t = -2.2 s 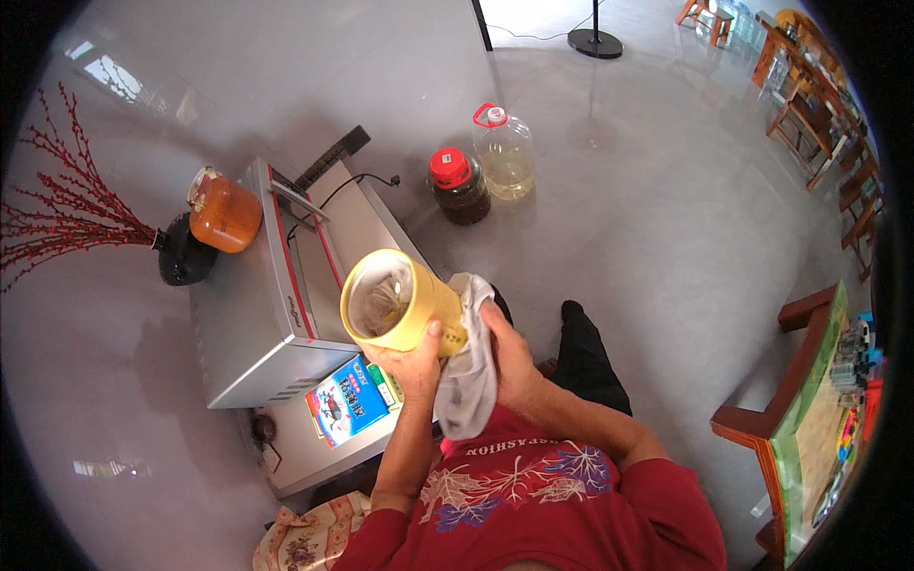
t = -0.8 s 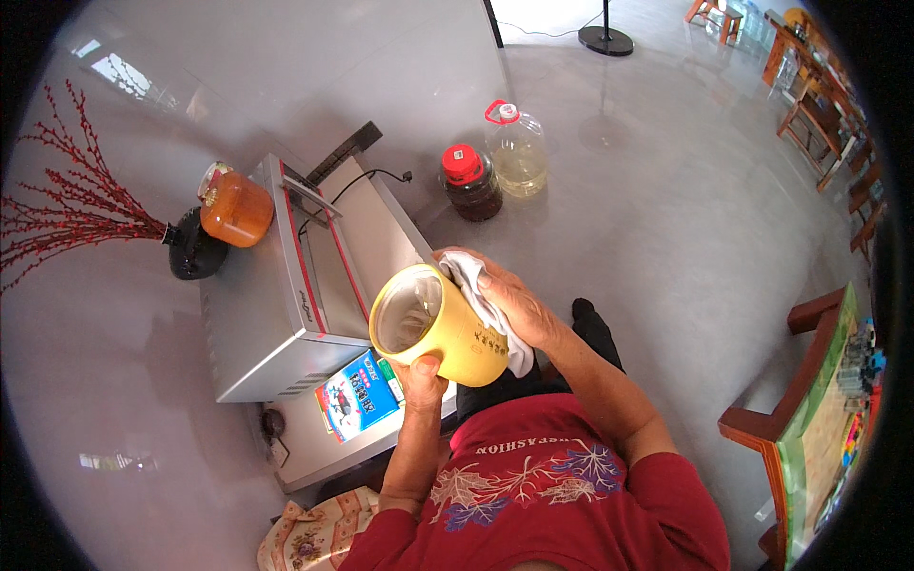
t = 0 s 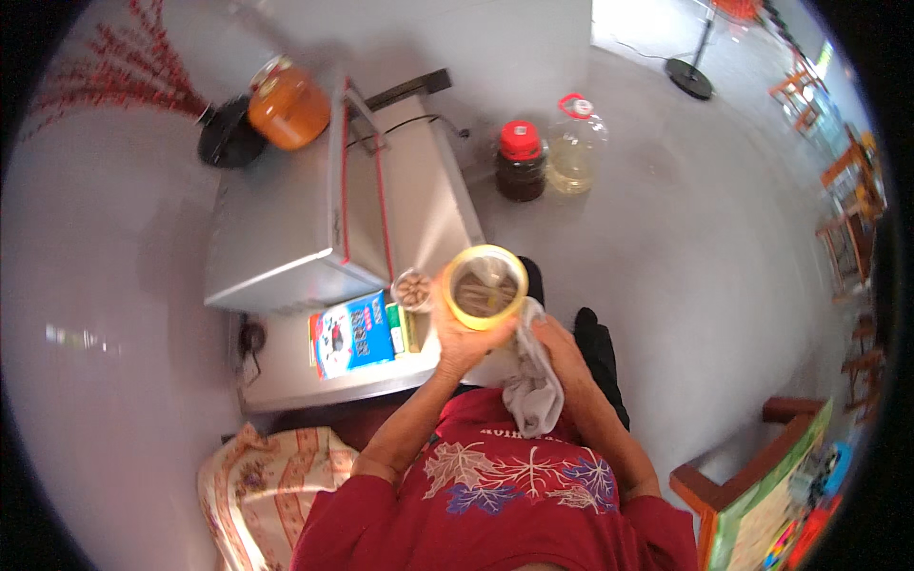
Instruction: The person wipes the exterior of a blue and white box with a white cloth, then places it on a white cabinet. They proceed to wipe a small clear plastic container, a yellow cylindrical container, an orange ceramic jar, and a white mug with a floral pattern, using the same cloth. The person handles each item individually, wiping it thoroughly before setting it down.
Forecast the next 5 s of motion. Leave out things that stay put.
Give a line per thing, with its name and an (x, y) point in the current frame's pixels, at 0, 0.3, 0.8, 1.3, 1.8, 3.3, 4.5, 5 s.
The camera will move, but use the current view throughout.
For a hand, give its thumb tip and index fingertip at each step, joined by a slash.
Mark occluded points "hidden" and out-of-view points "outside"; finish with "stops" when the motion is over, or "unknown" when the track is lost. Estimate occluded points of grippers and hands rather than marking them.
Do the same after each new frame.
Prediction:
yellow cylindrical container: (484, 288) (485, 325) (431, 340) (434, 332) (425, 327) stops
white cloth: (533, 378) (531, 387) (514, 377) (512, 375) (510, 375) (519, 345) (559, 284) (537, 292)
orange ceramic jar with gold knob: (290, 108) (290, 108) (290, 108) (290, 108) (290, 108) (275, 154) (515, 316) (507, 318)
left hand: (512, 317)/(462, 267) (513, 345)/(465, 299) (462, 355)/(410, 328) (459, 345)/(415, 322) (447, 354)/(379, 327) (297, 179)/(240, 124) (523, 349)/(493, 249) (514, 350)/(495, 264)
right hand: (536, 321)/(521, 312) (524, 336)/(520, 316) (520, 350)/(508, 333) (525, 352)/(514, 334) (521, 350)/(509, 335) (534, 313)/(521, 299) (512, 293)/(513, 267) (515, 289)/(514, 259)

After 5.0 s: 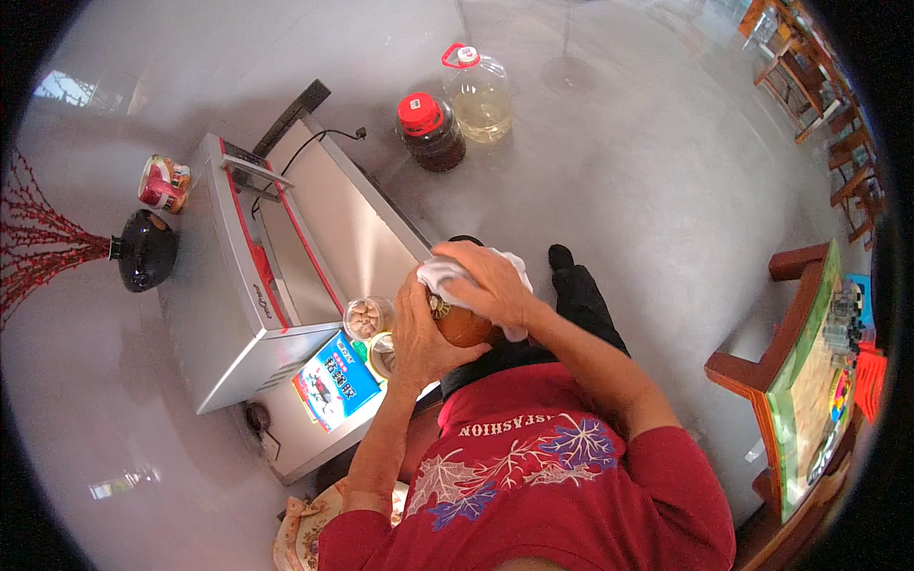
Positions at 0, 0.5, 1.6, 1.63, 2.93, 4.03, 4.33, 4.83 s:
white cloth: (478, 278) (502, 304) (475, 297) (475, 299) (465, 319) (481, 290) (472, 281) (473, 279)
orange ceramic jar with gold knob: (461, 314) (464, 308) (467, 343) (462, 346) (479, 397) (483, 357) (425, 306) (465, 311)
left hand: (483, 341)/(423, 269) (484, 350)/(438, 277) (501, 360)/(442, 314) (501, 364)/(444, 317) (467, 404)/(465, 331) (454, 360)/(453, 306) (411, 315)/(436, 288) (450, 323)/(446, 309)
right hand: (453, 286)/(442, 253) (504, 270)/(491, 265) (501, 339)/(480, 317) (499, 346)/(474, 329) (487, 382)/(462, 365) (483, 317)/(466, 290) (489, 356)/(470, 334) (478, 281)/(463, 259)

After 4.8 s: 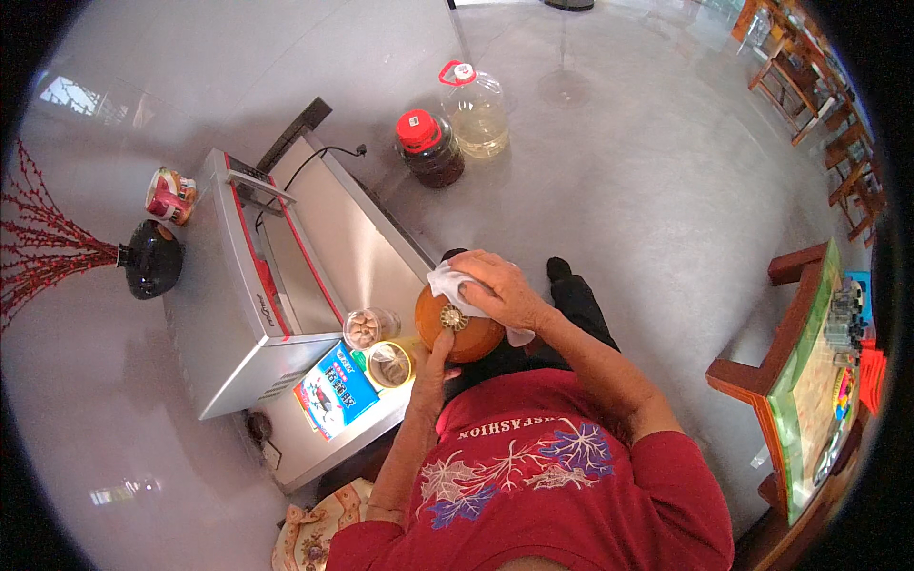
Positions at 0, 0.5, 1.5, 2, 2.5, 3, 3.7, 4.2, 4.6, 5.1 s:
white cloth: (464, 290) (467, 297) (463, 268) (473, 264) (475, 292) (483, 233) (481, 289) (479, 294) (450, 299) (483, 295)
orange ceramic jar with gold knob: (458, 321) (471, 352) (437, 314) (462, 324) (420, 280) (413, 255) (500, 361) (485, 352) (475, 369) (458, 346)
left hand: (443, 333)/(441, 321) (451, 363)/(437, 299) (424, 320)/(438, 292) (415, 343)/(436, 303) (376, 306)/(403, 267) (402, 280)/(424, 251) (489, 379)/(456, 323) (479, 399)/(433, 321) (471, 394)/(436, 297) (429, 352)/(427, 312)
right hand: (469, 292)/(455, 271) (470, 302)/(458, 297) (468, 307)/(450, 288) (452, 255)/(434, 254) (479, 258)/(465, 246) (453, 300)/(452, 257) (453, 352)/(436, 338) (480, 290)/(467, 289) (455, 305)/(444, 294) (490, 293)/(475, 281)

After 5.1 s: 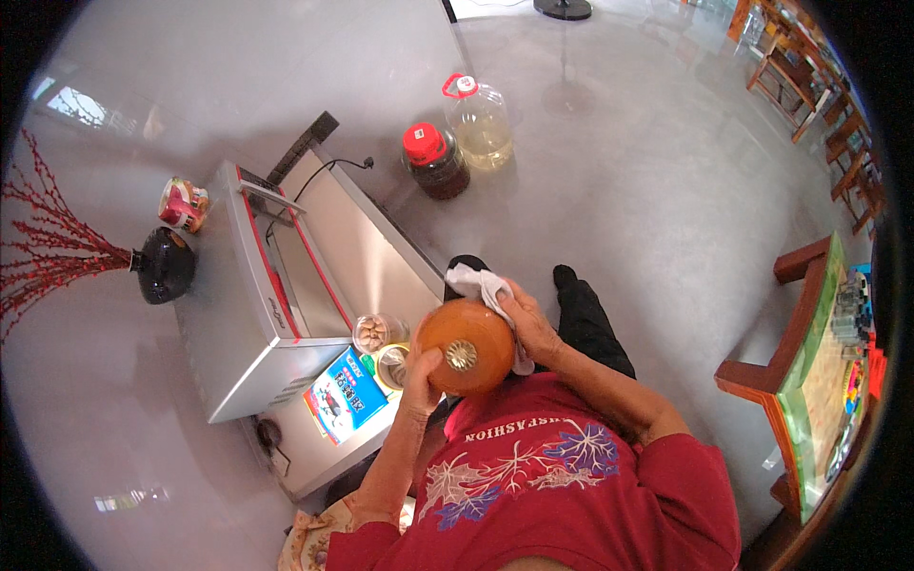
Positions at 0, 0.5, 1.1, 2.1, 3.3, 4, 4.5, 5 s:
white cloth: (490, 297) (474, 273) (513, 279) (492, 345) (521, 308) (503, 280) (505, 294) (493, 307)
orange ceramic jar with gold knob: (466, 347) (418, 285) (456, 305) (342, 407) (288, 429) (295, 426) stops
left hand: (437, 351)/(435, 315) (416, 304)/(442, 275) (411, 328)/(436, 292) (337, 429)/(342, 397) (286, 441)/(297, 421) (231, 430)/(223, 437) (191, 222)/(189, 228) (181, 200)/(183, 205)
right hand: (496, 294)/(482, 284) (475, 345)/(463, 327) (509, 243)/(486, 246) (516, 304)/(493, 312) (568, 263)/(539, 260) (544, 240)/(506, 237) (534, 254)/(508, 264) (503, 276)/(490, 286)

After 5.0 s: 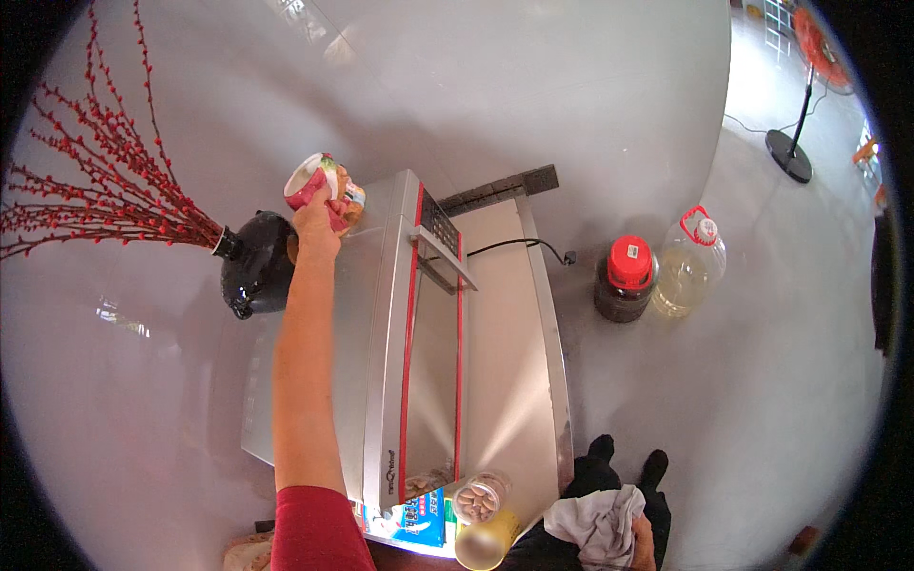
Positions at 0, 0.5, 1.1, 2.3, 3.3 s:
white cloth: (597, 524) (608, 518) (678, 532) outside (619, 568)
red and white patterned mug: (326, 196) (362, 192) (661, 517) (635, 565) outside
left hand: (329, 183)/(330, 190) (327, 197)/(328, 218) (616, 526)/(612, 534) outside outside
right hand: (628, 507)/(608, 497) (651, 512)/(640, 495) (640, 545)/(689, 519) outside/(698, 559) (611, 565)/(607, 549)

